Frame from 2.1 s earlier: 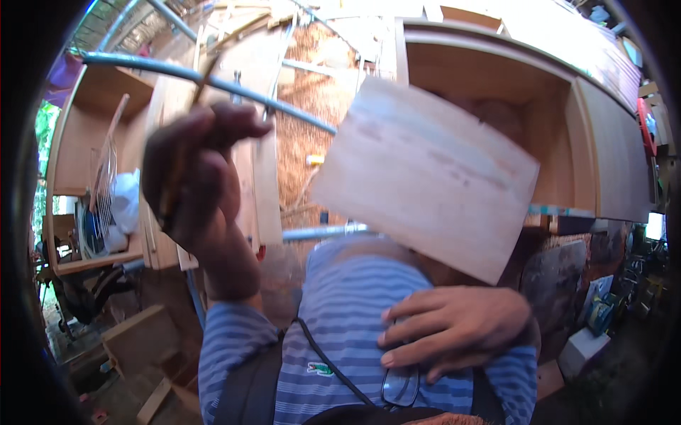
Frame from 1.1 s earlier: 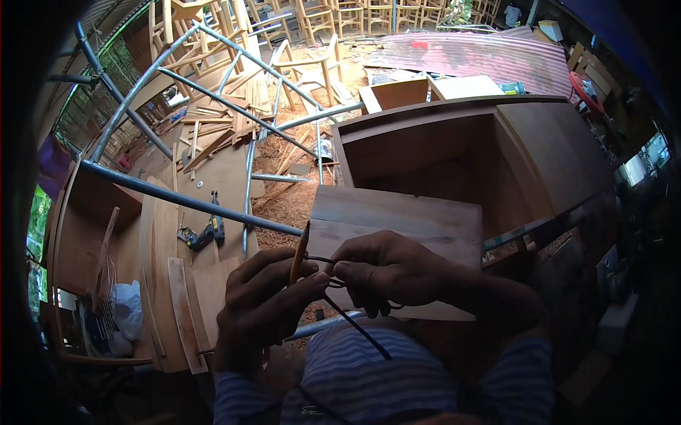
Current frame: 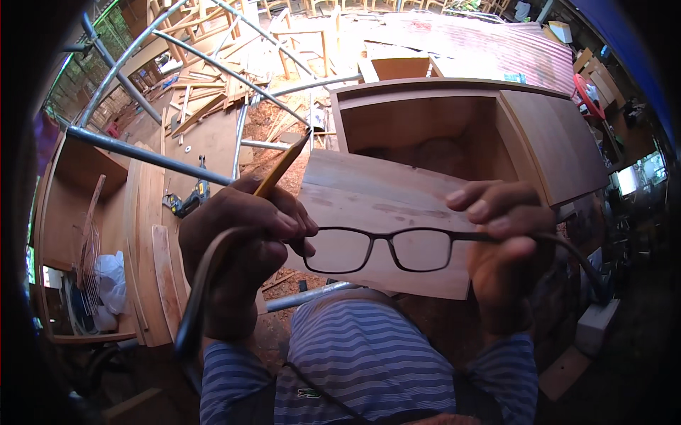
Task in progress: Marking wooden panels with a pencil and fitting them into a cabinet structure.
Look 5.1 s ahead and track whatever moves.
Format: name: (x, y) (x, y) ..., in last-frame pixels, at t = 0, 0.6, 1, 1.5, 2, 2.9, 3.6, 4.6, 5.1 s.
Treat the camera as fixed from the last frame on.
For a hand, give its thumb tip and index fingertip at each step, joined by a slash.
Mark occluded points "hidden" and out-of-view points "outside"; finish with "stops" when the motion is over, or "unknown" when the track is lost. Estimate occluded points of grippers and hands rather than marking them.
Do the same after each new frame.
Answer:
wooden panel: (385, 218) (385, 218) (385, 218) (385, 218) (380, 230) (382, 195) (277, 246) (296, 297) (321, 297)
yellow pencil: (275, 175) (88, 340) (150, 289) (216, 245) (267, 241) hidden hidden hidden hidden
dark-framed eyeglasses: (380, 244) (396, 313) hidden hidden hidden hidden hidden hidden hidden
left hand: (290, 252)/(288, 220) (183, 398)/(161, 375) (207, 424)/(183, 415) (224, 286)/(224, 257) (286, 238)/(283, 233) (272, 186)/(291, 184) (214, 313)/(231, 307) (249, 339)/(255, 341) (235, 339)/(254, 340)
right hand: (515, 257)/(496, 220) (570, 350)/(567, 287) (470, 326)/(470, 266) (404, 320)/(411, 261) (411, 272)/(395, 246) (457, 224)/(426, 198) (309, 202)/(280, 211) (314, 279)/(296, 281) (334, 290)/(315, 290)

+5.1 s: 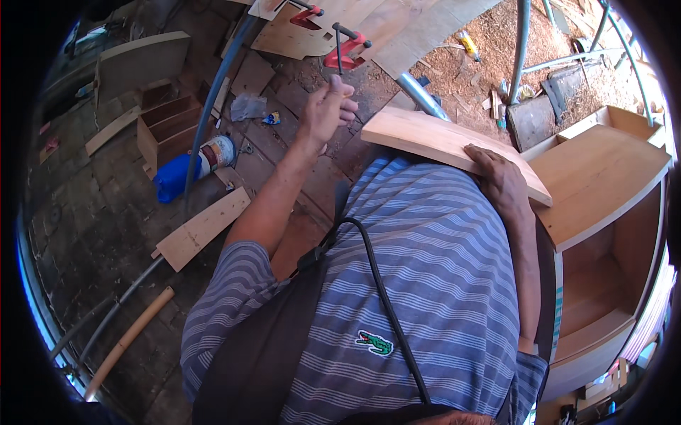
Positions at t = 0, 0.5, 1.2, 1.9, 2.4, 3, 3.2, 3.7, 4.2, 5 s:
wooden panel: (452, 146) (457, 153) (457, 147) (458, 150) (459, 152) (461, 151) (459, 152) (459, 150) (462, 151) (466, 153)
yellow pencil: hidden (377, 117) (369, 104) (368, 105) (368, 104) (366, 100) (365, 100) (369, 98) (356, 93) (356, 90)
left hand: (341, 78)/(355, 96) (389, 106)/(399, 118) (381, 101)/(388, 104) (383, 104)/(388, 108) (383, 103)/(387, 106) (382, 100)/(385, 102) (383, 100)/(385, 103) (386, 97)/(389, 100) (372, 87)/(376, 92) (372, 85)/(377, 88)
right hand: (480, 175)/(471, 149) (472, 180)/(466, 156) (455, 161)/(458, 156) (463, 160)/(465, 157) (464, 167)/(470, 158) (464, 172)/(470, 158) (472, 168)/(474, 160) (486, 178)/(491, 163) (482, 176)/(486, 165) (502, 184)/(512, 163)

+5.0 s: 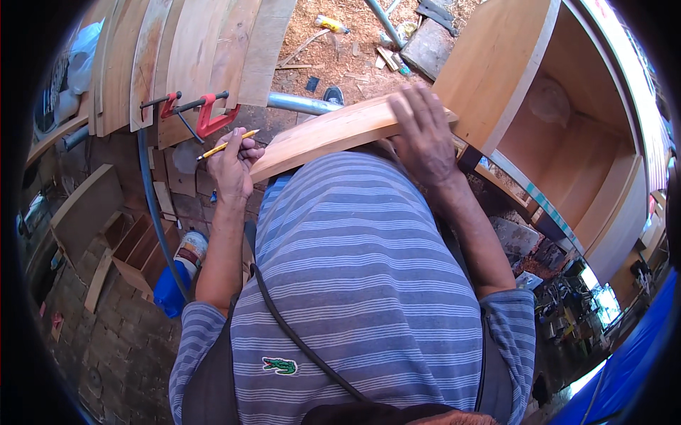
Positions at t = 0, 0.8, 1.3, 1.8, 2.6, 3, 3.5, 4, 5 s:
wooden panel: (346, 127) (341, 121) (324, 111) (282, 34) (572, 133) (576, 136) (578, 129) (584, 134) (584, 135)
yellow pencil: (228, 145) (254, 152) (288, 127) (152, 132) (573, 36) (568, 80) (563, 75) (539, 137) (527, 160)
left hand: (236, 132)/(244, 130) (270, 145)/(266, 134) (304, 132)/(299, 124) (208, 99)/(194, 99) (603, 86)/(592, 72) (574, 107)/(569, 87) (563, 103)/(556, 89) (544, 160)/(540, 114) (505, 180)/(513, 171)
right hand: (399, 129)/(392, 103) (412, 109)/(412, 96) (384, 93)/(382, 68) (367, 165)/(406, 92) (608, 176)/(596, 161) (592, 182)/(586, 174) (594, 181)/(587, 175) (555, 229)/(585, 221) (557, 235)/(569, 224)

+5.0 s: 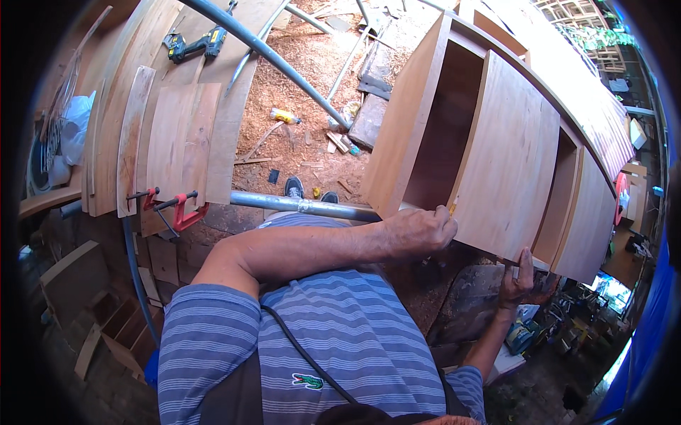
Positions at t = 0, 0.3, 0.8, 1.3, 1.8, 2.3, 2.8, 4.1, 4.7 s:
wooden panel: (511, 161) (512, 163) (508, 162) (508, 161) (506, 160) (505, 163) (506, 163) (506, 163) (494, 167)
yellow pencil: (452, 209) (452, 209) (446, 215) (440, 231) (453, 91) (460, 85) (460, 87) (461, 86) (447, 82)
left hand: (436, 234)/(441, 224) (434, 236)/(441, 225) (431, 239)/(436, 229) (444, 235)/(446, 222) (464, 61)/(478, 85) (466, 69)/(471, 79) (464, 72)/(469, 80) (467, 73)/(471, 80) (456, 71)/(457, 77)

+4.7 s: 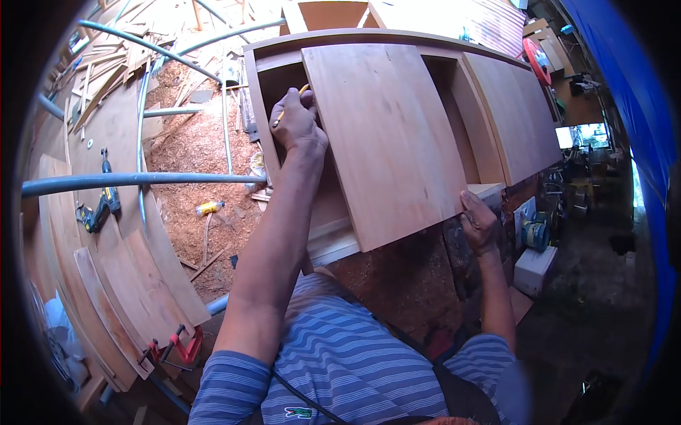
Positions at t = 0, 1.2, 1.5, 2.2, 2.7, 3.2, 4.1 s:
wooden panel: (388, 138) (396, 129) (394, 127) (235, 202) (382, 188) (345, 197) (284, 182)
yellow pencil: (291, 105) (306, 106) (312, 112) (337, 141) (383, 198) (347, 223) (306, 263)
left hand: (290, 89)/(296, 93) (302, 86)/(314, 95) (355, 104)/(346, 108) outside (361, 241)/(363, 224) (340, 252)/(357, 235) (331, 274)/(333, 225)
right hand: (465, 213)/(464, 192) (468, 208)/(465, 190) (466, 203)/(464, 187) (482, 231)/(466, 178) (521, 191)/(456, 164) (436, 199)/(426, 168) (371, 157)/(369, 127)

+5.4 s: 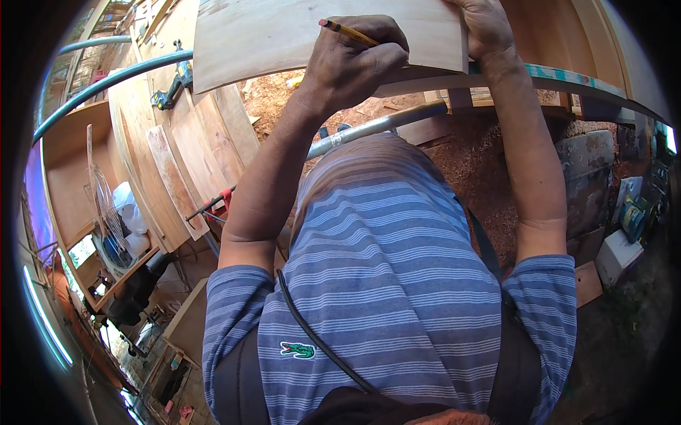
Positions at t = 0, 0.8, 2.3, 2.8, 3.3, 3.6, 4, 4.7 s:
wooden panel: (325, 16) (318, 18) outside outside (334, 5) (393, 33) (411, 47) (408, 53)
yellow pencil: (356, 37) (358, 35) (231, 92) (233, 100) (219, 116) (245, 112) (259, 95) (257, 147)
left hand: (400, 51)/(399, 55) (401, 50)/(402, 52) (228, 57)/(241, 43) (236, 63)/(249, 55) (237, 72)/(237, 52) (274, 76)/(277, 62) (294, 67)/(296, 58) (265, 118)/(283, 114)
right hand: outside outside outside outside outside (523, 81)/(523, 50) (529, 105)/(535, 80) (537, 117)/(520, 95)

